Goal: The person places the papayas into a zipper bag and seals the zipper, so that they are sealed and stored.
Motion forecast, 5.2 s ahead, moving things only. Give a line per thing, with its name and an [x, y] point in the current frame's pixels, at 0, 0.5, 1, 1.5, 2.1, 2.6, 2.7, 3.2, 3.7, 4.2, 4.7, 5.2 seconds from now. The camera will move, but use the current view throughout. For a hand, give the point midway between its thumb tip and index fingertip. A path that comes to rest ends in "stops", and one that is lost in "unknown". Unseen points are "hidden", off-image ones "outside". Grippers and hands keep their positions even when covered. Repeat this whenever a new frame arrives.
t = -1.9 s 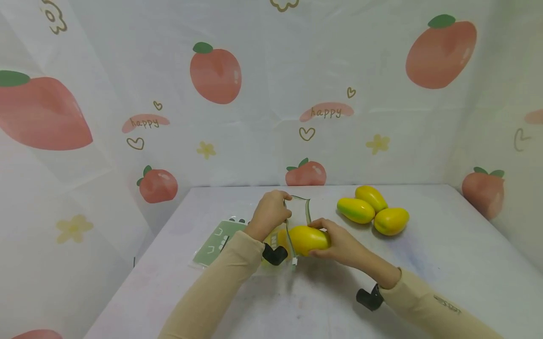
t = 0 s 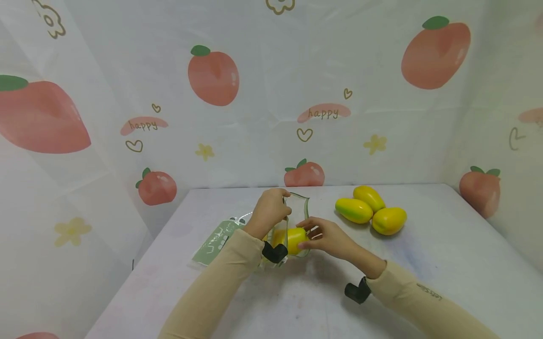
yellow papaya: [289, 241] [285, 244] [283, 245] stops
right hand: [295, 238] [293, 237] [293, 238] [294, 244] [298, 245] [307, 229] [310, 224] [333, 203] [344, 194] [347, 194] [349, 200] [343, 204]

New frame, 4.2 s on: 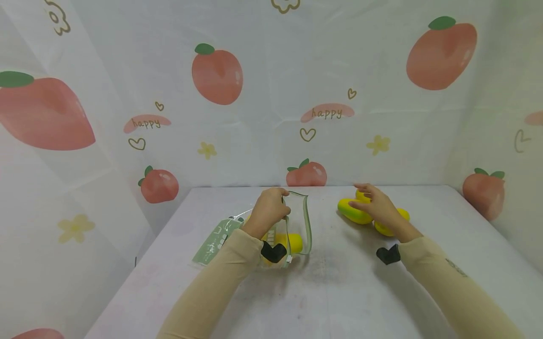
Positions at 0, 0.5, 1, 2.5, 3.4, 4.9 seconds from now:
yellow papaya with green streak: [355, 211] [356, 211] [350, 211] [338, 205] [328, 217] [294, 234]
right hand: [350, 194] [352, 200] [346, 205] [336, 203] [326, 220] [295, 236]

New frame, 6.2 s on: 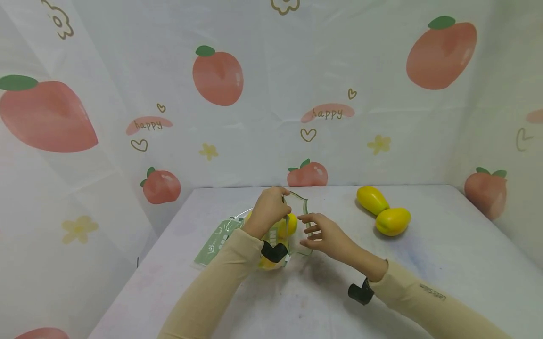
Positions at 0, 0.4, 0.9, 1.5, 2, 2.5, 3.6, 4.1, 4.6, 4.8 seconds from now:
yellow papaya: [393, 221] [393, 221] [393, 221] [393, 221] [393, 221] [396, 222] [393, 213] [375, 205] [355, 207] [345, 212]
right hand: [298, 232] [320, 210] [365, 183] [393, 192] [397, 210] [395, 214] [390, 203] [373, 198] [352, 202] [341, 207]

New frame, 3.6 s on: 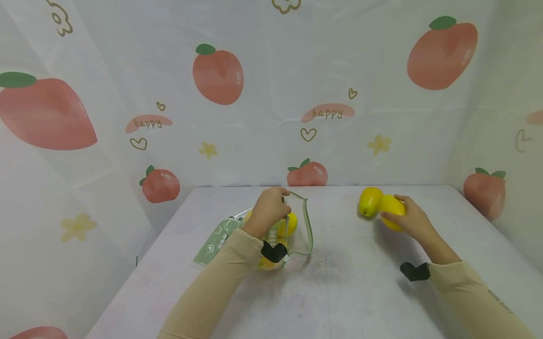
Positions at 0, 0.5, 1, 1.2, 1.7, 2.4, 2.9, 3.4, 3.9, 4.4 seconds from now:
yellow papaya: [393, 213] [376, 205] [356, 207] [345, 211] [323, 222] [301, 237] [296, 236] [291, 232] [283, 228] [279, 229]
right hand: [390, 203] [373, 198] [352, 202] [341, 207] [317, 220] [295, 238] [294, 236] [292, 230] [290, 228] [286, 231]

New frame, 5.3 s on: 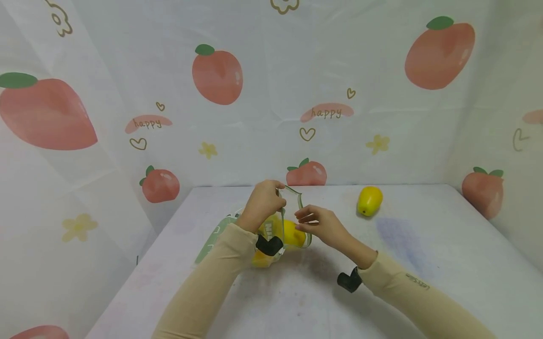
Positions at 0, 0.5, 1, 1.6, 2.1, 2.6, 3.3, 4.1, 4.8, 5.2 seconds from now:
yellow papaya: [369, 201] [369, 201] [369, 201] [369, 201] [369, 201] [366, 199] [367, 200] [354, 194] [339, 201] [331, 208]
right hand: [293, 224] [302, 217] [331, 187] [363, 173] [374, 186] [368, 193] [370, 195] [357, 189] [340, 197] [332, 205]

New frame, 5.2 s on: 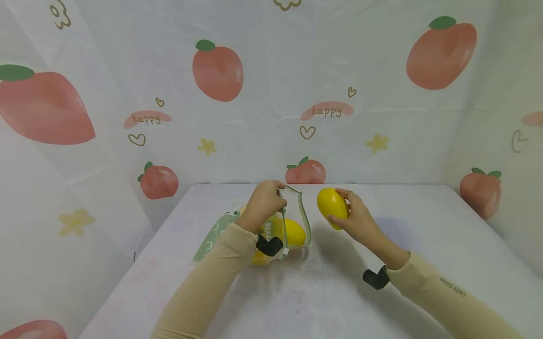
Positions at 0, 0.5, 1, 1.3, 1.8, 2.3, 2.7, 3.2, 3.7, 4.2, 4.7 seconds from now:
yellow papaya: [333, 207] [324, 221] [317, 233] [313, 234] [304, 233] [296, 232] [290, 231] [281, 229] stops
right hand: [331, 204] [321, 220] [315, 233] [311, 235] [304, 235] [300, 234] [297, 238] [292, 236] [295, 234] [301, 229] [300, 241]

